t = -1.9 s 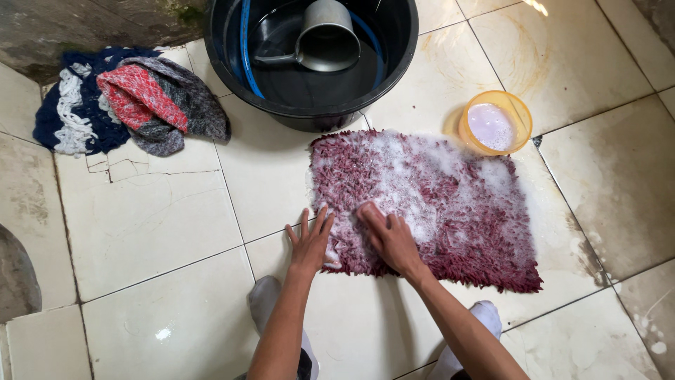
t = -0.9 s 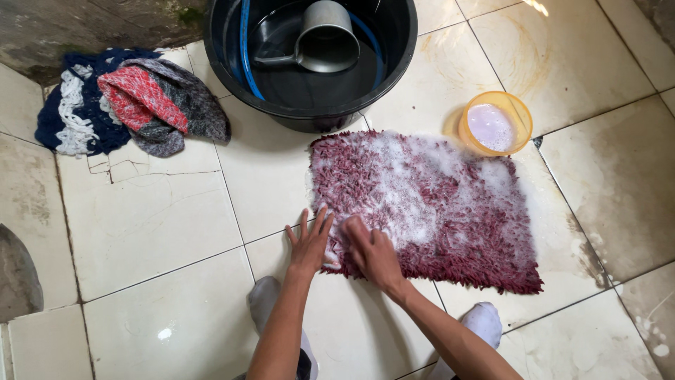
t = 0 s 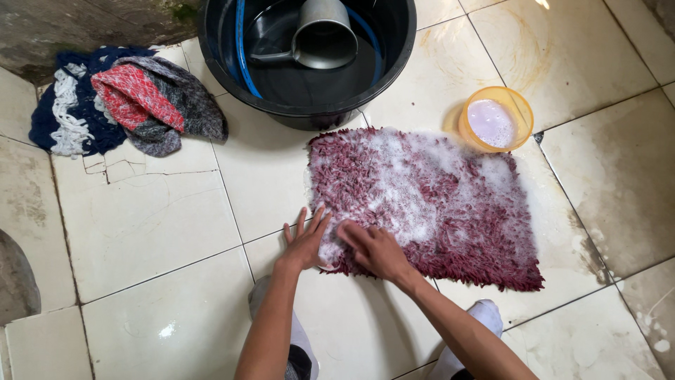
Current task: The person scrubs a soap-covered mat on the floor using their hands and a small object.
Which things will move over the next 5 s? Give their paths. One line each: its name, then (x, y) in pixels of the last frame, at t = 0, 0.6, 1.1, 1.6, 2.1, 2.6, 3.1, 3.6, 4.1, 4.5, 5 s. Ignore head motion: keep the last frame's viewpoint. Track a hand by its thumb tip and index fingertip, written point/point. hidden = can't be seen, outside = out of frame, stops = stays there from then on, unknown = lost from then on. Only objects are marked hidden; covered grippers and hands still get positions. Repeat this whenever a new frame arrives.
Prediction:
small pink scrub brush: (350, 233) (351, 234) (341, 246) (342, 243) (370, 216) (378, 207) (351, 229) (334, 247) (341, 236) (381, 207) (355, 223)
left hand: (328, 271)/(328, 215) (328, 272)/(322, 214) (332, 265)/(326, 209) (332, 261)/(329, 208) (333, 263)/(328, 208) (331, 262)/(328, 208) (328, 257)/(320, 205) (328, 250)/(320, 203) (326, 256)/(321, 204) stops
right hand: (356, 253)/(348, 222) (353, 250)/(345, 229) (346, 262)/(335, 243) (343, 260)/(336, 238) (365, 232)/(363, 210) (371, 226)/(369, 204) (354, 246)/(347, 226) (341, 267)/(331, 247) (345, 257)/(339, 237) (372, 227)/(373, 207) (360, 241)/(354, 222)

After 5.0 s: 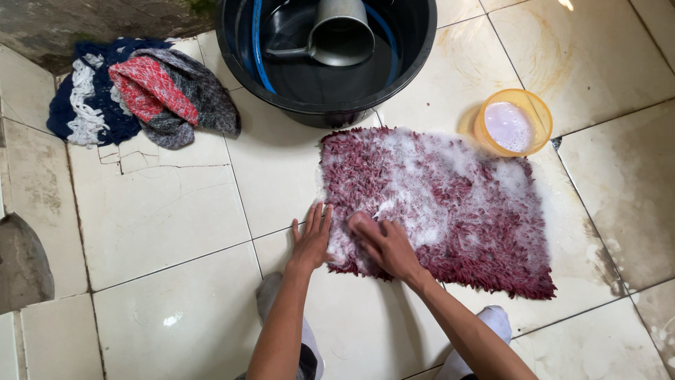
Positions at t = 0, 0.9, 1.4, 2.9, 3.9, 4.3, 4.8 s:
small pink scrub brush: (362, 225) (345, 237) (376, 215) (351, 221) (356, 215) (370, 199) (373, 201)
right hand: (366, 243)/(360, 224) (347, 258)/(344, 235) (370, 234)/(370, 213) (352, 239)/(349, 217) (355, 236)/(352, 213) (367, 219)/(366, 198) (367, 219)/(368, 197)

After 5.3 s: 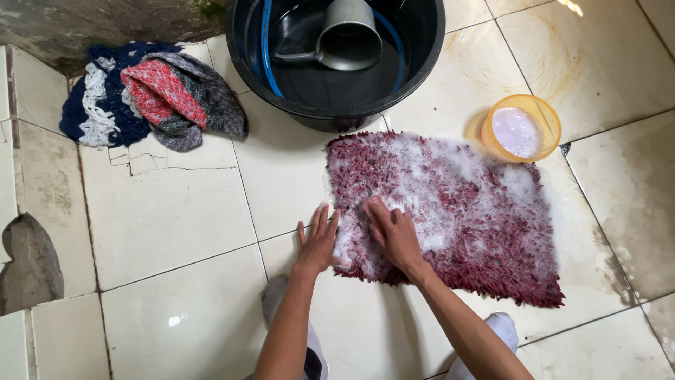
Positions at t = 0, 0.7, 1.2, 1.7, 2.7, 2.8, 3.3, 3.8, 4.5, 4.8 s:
small pink scrub brush: (376, 209) (381, 211) (395, 198) (386, 198) (354, 204) (367, 190) (355, 183) (339, 180) (340, 158) (370, 152)
left hand: (344, 265)/(336, 211) (344, 265)/(336, 209) (345, 267)/(346, 216) (345, 266)/(339, 219) (351, 251)/(339, 221) stops
right hand: (372, 228)/(373, 204) (375, 229)/(378, 206) (384, 215)/(389, 194) (381, 213)/(383, 193) (358, 222)/(352, 201) (368, 205)/(364, 186) (361, 198)/(355, 180) (343, 197)/(338, 178) (345, 177)/(339, 154) (360, 166)/(365, 147)

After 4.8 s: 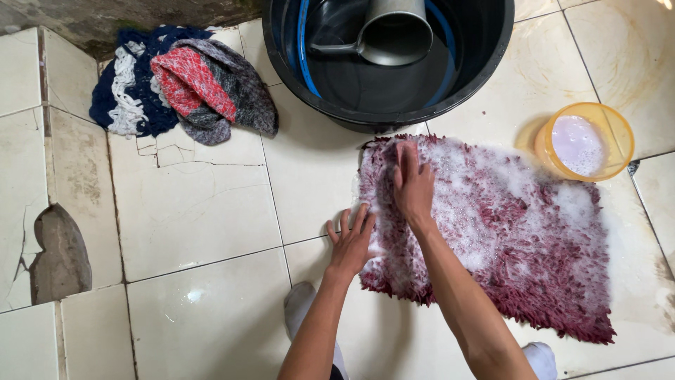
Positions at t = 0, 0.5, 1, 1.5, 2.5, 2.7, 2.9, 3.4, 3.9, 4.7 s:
small pink scrub brush: (406, 154) (432, 160) (407, 165) (406, 153) (383, 179) (392, 168) (408, 154) (413, 148) (407, 172) (385, 196)
right hand: (394, 169)/(401, 148) (420, 172)/(425, 149) (410, 181)/(402, 161) (406, 167)/(405, 144) (381, 197)/(381, 172) (393, 185)/(387, 164) (392, 166)/(402, 145) (404, 160)/(412, 140) (409, 187)/(404, 167) (384, 212)/(386, 188)

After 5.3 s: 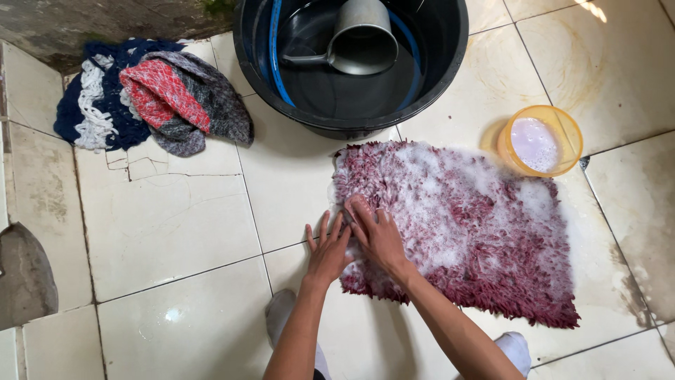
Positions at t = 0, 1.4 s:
small pink scrub brush: (358, 208) (404, 220)
left hand: (352, 259)/(350, 225) (346, 277)/(346, 226)
right hand: (354, 226)/(355, 201) (398, 240)/(397, 215)

